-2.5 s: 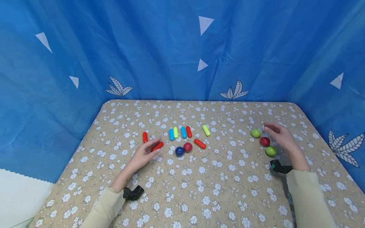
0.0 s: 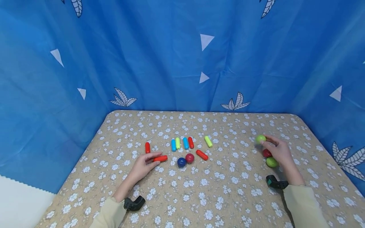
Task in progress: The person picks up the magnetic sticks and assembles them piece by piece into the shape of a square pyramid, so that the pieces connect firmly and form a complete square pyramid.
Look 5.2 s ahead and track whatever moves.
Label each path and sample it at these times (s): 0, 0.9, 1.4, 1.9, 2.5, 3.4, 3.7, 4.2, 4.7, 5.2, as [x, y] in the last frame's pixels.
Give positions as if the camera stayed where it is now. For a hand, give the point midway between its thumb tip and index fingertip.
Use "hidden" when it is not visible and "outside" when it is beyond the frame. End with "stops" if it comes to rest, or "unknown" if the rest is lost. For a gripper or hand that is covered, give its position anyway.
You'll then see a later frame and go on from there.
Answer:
red magnetic stick: [161, 158] [161, 158] [162, 158] [163, 156] [192, 172] [202, 172] stops
green magnetic ball: [261, 139] [244, 144] [224, 158] [219, 165] [215, 171] stops
left hand: [160, 159] [159, 159] [159, 159] [161, 158] [191, 173] [201, 173] [201, 173] [185, 157] [184, 160] [183, 164]
right hand: [265, 137] [246, 144] [224, 157] [218, 166] [214, 172] stops

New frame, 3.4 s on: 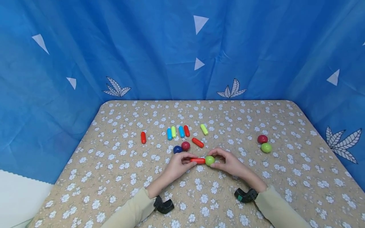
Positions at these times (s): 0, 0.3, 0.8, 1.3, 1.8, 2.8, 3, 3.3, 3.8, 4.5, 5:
green magnetic ball: [209, 161] [210, 161] [210, 161] [209, 162] [210, 161] [210, 160] [209, 160] [209, 160] [210, 159] [210, 167] [201, 178]
dark blue magnetic ball: [177, 150] [177, 150] [177, 150] [178, 151] [176, 151] [183, 159] [186, 161] [186, 159] [187, 159] [188, 156] [189, 155]
left hand: [197, 162] [196, 162] [180, 146] [179, 150] [179, 153] [183, 160] [186, 162] [187, 161] [187, 161] [187, 157] [188, 156]

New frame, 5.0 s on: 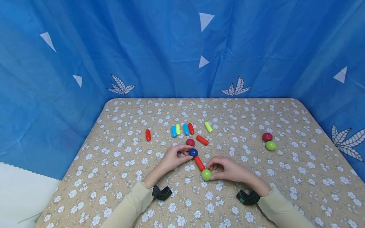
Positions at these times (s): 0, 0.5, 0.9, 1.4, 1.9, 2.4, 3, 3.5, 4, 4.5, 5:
green magnetic ball: [206, 175] [202, 175] [199, 176] stops
left hand: [193, 153] [193, 152] [193, 152] [192, 152] [179, 144] [170, 129] [176, 131] [173, 129] [171, 128] [169, 130] [173, 139]
right hand: [207, 176] [203, 177] [201, 178] [203, 164] [195, 151] [193, 153] stops

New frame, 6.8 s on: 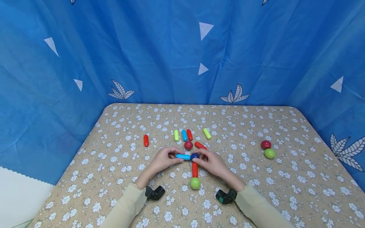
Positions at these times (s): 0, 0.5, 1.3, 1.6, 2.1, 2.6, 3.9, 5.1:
red magnetic stick: [195, 170] [195, 170] [199, 172] [201, 173] [202, 174] [202, 173] [202, 170] [202, 169]
green magnetic ball: [195, 184] [195, 184] [200, 186] [202, 187] [203, 188] [203, 188] [202, 184] [201, 183]
dark red magnetic ball: [188, 146] [188, 146] [188, 146] [188, 146] [182, 143] [174, 155] [178, 157] [178, 156]
left hand: [183, 158] [184, 159] [185, 143] [192, 145] [185, 145] [175, 156] [179, 157] [174, 155]
right hand: [192, 158] [192, 158] [194, 160] [198, 161] [198, 161] [199, 161] [200, 159] [200, 156]

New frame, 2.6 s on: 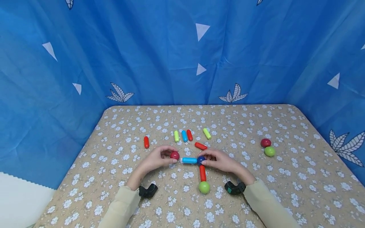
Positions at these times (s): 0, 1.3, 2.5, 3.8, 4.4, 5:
red magnetic stick: [202, 173] [203, 170] [202, 169] [197, 170] [193, 176] [189, 177]
green magnetic ball: [204, 187] [203, 184] [202, 182] [193, 183] [182, 184] [176, 177]
dark blue magnetic ball: [201, 160] [202, 158] [202, 157] [200, 158] [202, 168] [201, 175]
light blue magnetic stick: [189, 161] [190, 158] [190, 157] [189, 156] [194, 159] [199, 163]
dark red magnetic ball: [175, 156] [178, 157] [179, 156] [177, 153] [186, 151] [196, 152]
left hand: [176, 157] [179, 158] [175, 156] [195, 186] [184, 187] [178, 181]
right hand: [200, 161] [200, 159] [201, 156] [201, 157] [202, 164] [203, 171]

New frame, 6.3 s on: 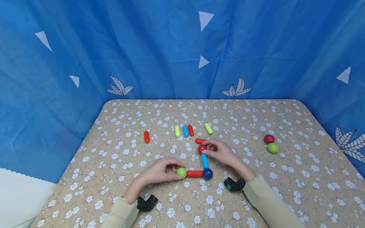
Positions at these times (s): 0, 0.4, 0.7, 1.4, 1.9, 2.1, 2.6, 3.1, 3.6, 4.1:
red magnetic stick: [201, 141] [201, 141] [201, 141] [201, 142] [190, 143] [188, 149] [190, 150] [192, 150] stops
left hand: [182, 174] [186, 148] [199, 139] [201, 144] [190, 145] [187, 152] [189, 153] stops

